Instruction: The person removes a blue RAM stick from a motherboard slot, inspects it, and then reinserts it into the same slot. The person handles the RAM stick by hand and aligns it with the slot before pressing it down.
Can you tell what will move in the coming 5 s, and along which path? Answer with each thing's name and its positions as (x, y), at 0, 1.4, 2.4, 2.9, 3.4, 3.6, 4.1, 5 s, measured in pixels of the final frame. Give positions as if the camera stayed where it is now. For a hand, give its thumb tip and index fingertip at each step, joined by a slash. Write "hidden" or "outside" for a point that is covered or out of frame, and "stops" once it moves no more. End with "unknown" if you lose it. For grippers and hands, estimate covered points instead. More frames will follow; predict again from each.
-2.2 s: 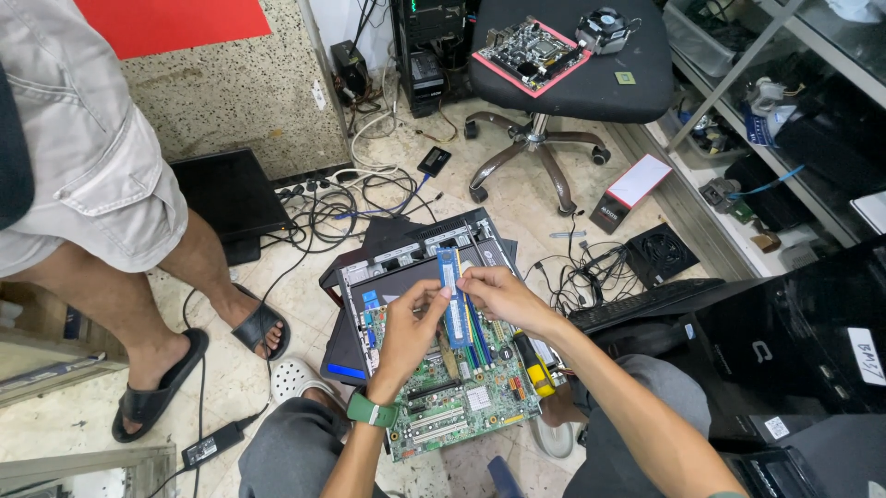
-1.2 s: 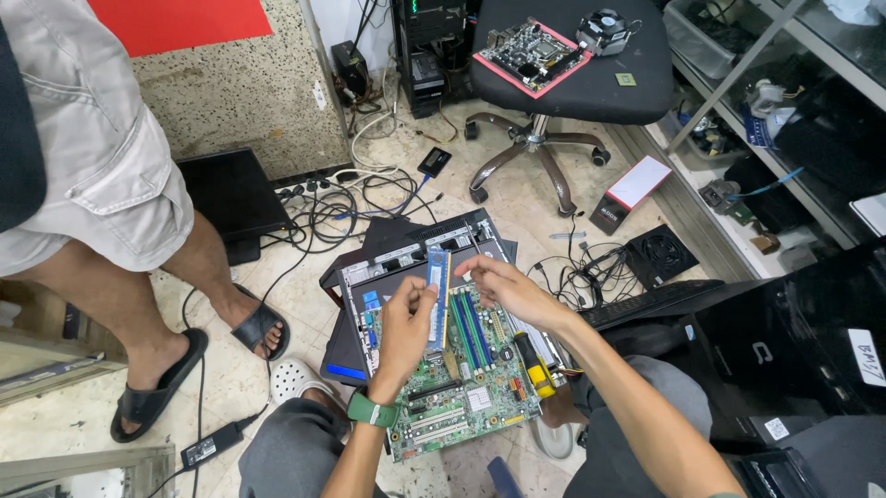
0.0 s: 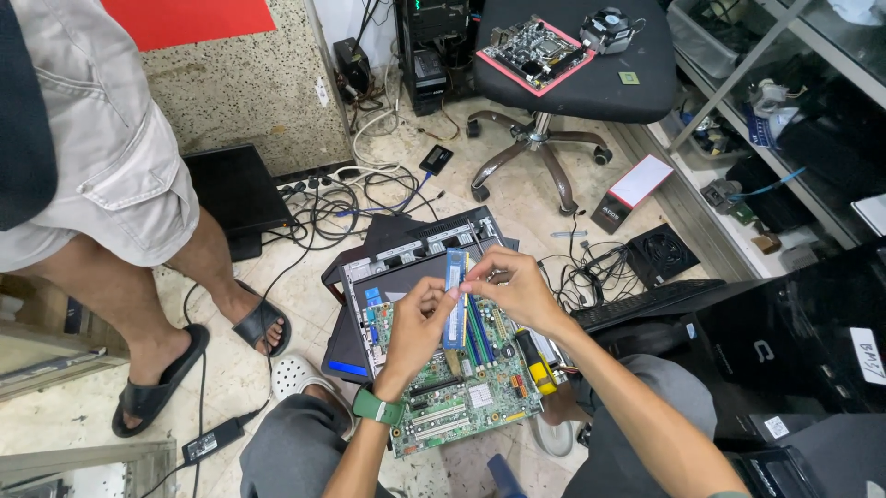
blue RAM stick: (454, 299) (453, 298) (453, 295) (451, 289) (461, 283) (455, 282) (432, 285) (413, 276)
left hand: (454, 291)/(455, 290) (451, 291)/(453, 290) (449, 288)/(450, 287) (451, 287)/(451, 283) (442, 287)/(439, 267) (428, 275)/(444, 283) (418, 275)/(428, 289) (402, 270)/(407, 287)
right hand: (461, 289)/(465, 276) (463, 277)/(464, 263) (461, 278)/(463, 266) (471, 264)/(473, 243) (462, 311)/(450, 283) (460, 317)/(448, 286) (456, 332)/(438, 291) (456, 315)/(449, 289)

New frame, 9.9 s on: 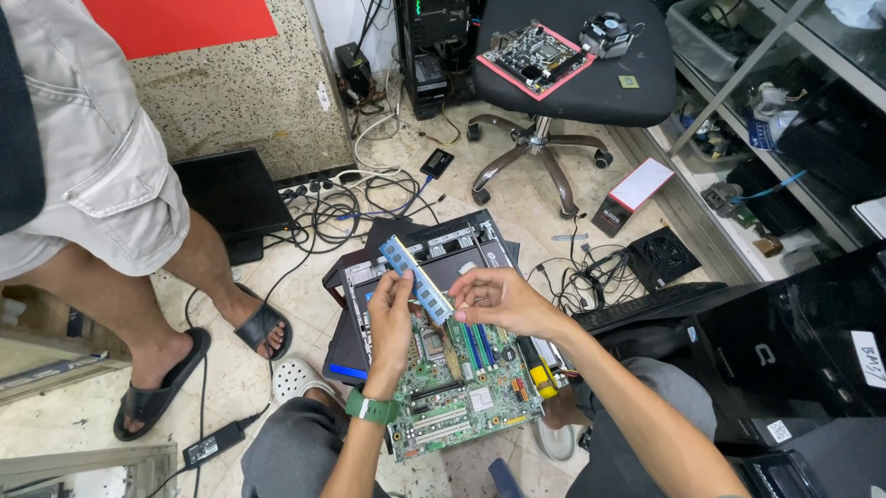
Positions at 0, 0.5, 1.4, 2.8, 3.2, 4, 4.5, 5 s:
blue RAM stick: (417, 279) (418, 279) (435, 285) (440, 290) (442, 290) stops
left hand: (406, 273)/(414, 287) (407, 272)/(416, 285) (426, 279)/(434, 290) (434, 284)/(444, 289) (436, 284)/(445, 289) (443, 290)/(450, 297) stops
right hand: (454, 320)/(449, 298) (456, 316)/(451, 295) (456, 314)/(452, 294) (457, 314)/(452, 294) (457, 312)/(452, 293) (459, 303)/(457, 285) stops

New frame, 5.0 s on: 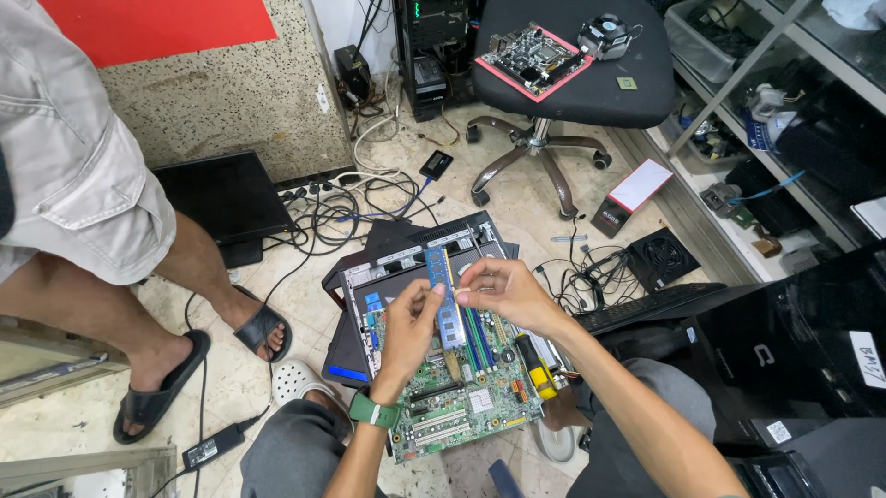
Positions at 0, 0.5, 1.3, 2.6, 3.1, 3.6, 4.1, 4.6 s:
right hand: (458, 301)/(459, 283) (455, 310)/(455, 293) (455, 311)/(454, 294) (453, 324)/(453, 306) (453, 338)/(453, 318) (452, 336)/(454, 316) (460, 305)/(468, 289) (493, 276)/(474, 255)

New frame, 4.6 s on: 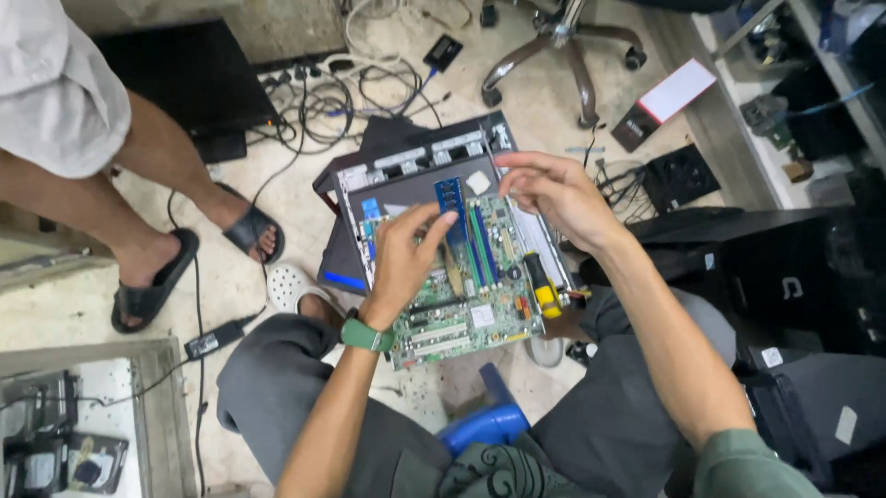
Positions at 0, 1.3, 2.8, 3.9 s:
blue RAM stick: (451, 214) (338, 218) (477, 384) (467, 360)
wooden-handled brush: (451, 268) (451, 268) (532, 389) (515, 412)
left hand: (449, 215)/(454, 210) (310, 207)/(349, 201) (471, 373)/(504, 358) (455, 354)/(490, 330)
right hand: (516, 187)/(496, 159) (455, 260)/(465, 254) (496, 389)/(494, 369) (485, 413)/(477, 394)

